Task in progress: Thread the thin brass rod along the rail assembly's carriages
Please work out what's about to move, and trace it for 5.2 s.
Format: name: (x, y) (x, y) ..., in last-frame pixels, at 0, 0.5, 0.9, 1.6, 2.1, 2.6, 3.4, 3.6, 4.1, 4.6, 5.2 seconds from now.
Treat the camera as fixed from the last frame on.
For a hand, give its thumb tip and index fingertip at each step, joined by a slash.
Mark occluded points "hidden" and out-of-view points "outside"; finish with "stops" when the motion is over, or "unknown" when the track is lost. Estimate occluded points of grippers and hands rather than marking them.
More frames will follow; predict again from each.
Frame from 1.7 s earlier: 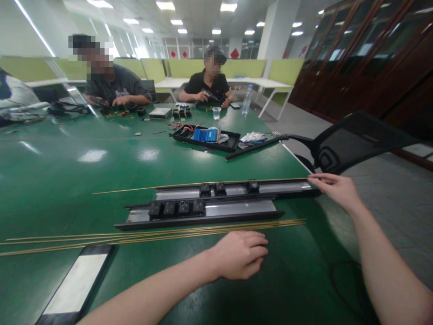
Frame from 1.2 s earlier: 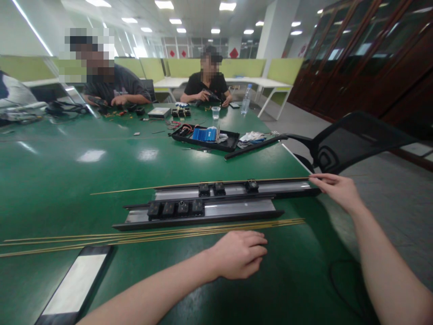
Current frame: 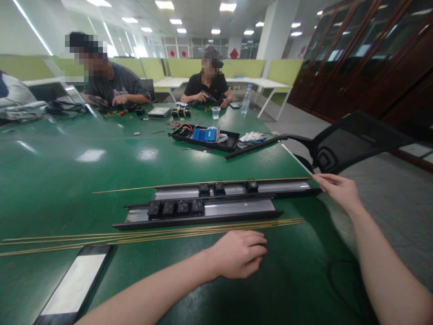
right hand: (313, 177)/(314, 177) (310, 179)/(312, 177) (309, 178)/(311, 176) (309, 178)/(309, 176) (307, 176)/(308, 176) (263, 180)/(261, 180) (256, 180)/(255, 180) (257, 180)/(255, 181) (258, 180)/(256, 180) (259, 180)/(258, 181) (262, 180)/(261, 181)

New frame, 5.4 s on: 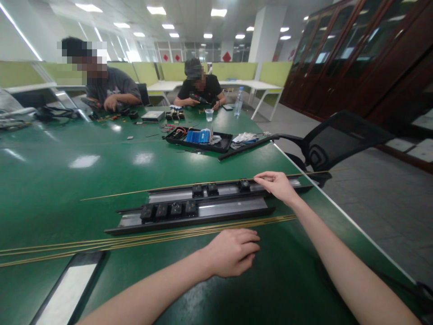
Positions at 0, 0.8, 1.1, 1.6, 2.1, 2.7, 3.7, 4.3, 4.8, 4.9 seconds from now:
right hand: (255, 179)/(254, 180) (258, 179)/(258, 180) (259, 178)/(259, 180) (262, 178)/(262, 179) (265, 178)/(264, 179) (272, 177)/(271, 178) (278, 177)/(277, 177) (280, 176)/(279, 176) stops

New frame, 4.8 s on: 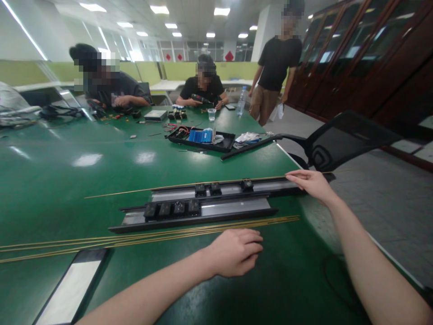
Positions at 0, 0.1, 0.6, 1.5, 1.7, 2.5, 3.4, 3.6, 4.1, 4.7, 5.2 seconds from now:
right hand: (286, 177)/(285, 176) (286, 177)/(286, 176) (289, 177)/(289, 176) (293, 177)/(293, 176) (295, 176)/(295, 175) (300, 176)/(301, 175) (306, 175)/(307, 173) (306, 175)/(307, 173) (306, 175)/(307, 173) (306, 175)/(306, 173) (300, 174)/(300, 173)

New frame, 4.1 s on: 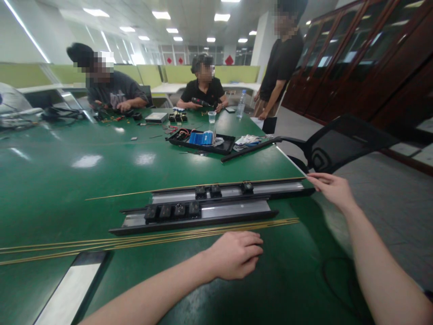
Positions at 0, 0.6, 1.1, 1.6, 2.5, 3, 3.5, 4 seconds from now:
right hand: (306, 178)/(307, 176) (306, 178)/(306, 176) (300, 176)/(300, 176) (262, 182)/(259, 181) (251, 182)/(249, 181) stops

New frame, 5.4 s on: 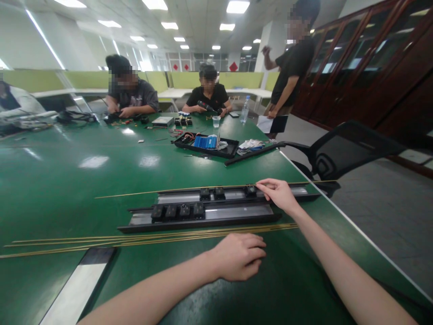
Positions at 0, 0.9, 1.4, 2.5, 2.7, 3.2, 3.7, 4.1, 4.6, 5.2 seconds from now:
right hand: (257, 185)/(257, 186) (260, 185)/(260, 186) (262, 184)/(262, 186) (268, 184)/(267, 186) (269, 184)/(268, 185) (274, 184)/(273, 185) (278, 183)/(277, 185) (280, 183)/(278, 184) (281, 184)/(281, 184) (285, 183)/(284, 184)

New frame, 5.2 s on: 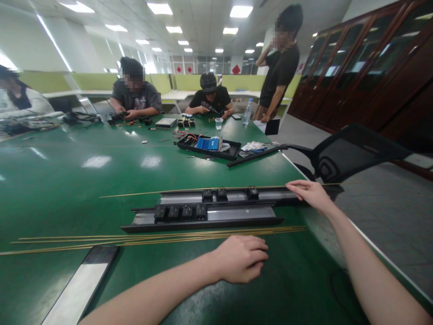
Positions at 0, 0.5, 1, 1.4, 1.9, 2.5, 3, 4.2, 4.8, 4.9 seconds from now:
left hand: (262, 267)/(268, 261) (262, 266)/(268, 261) (263, 267)/(268, 261) (262, 266)/(267, 261) (262, 266)/(267, 261) (262, 262)/(266, 257) (252, 241)/(258, 240) (255, 245)/(255, 243) stops
right hand: (287, 185)/(286, 186) (286, 186)/(286, 187) (288, 186)/(287, 186) (293, 186)/(293, 187) (299, 186)/(299, 185) (300, 186)/(301, 185) (301, 185)/(302, 185) (256, 188)/(255, 187) stops

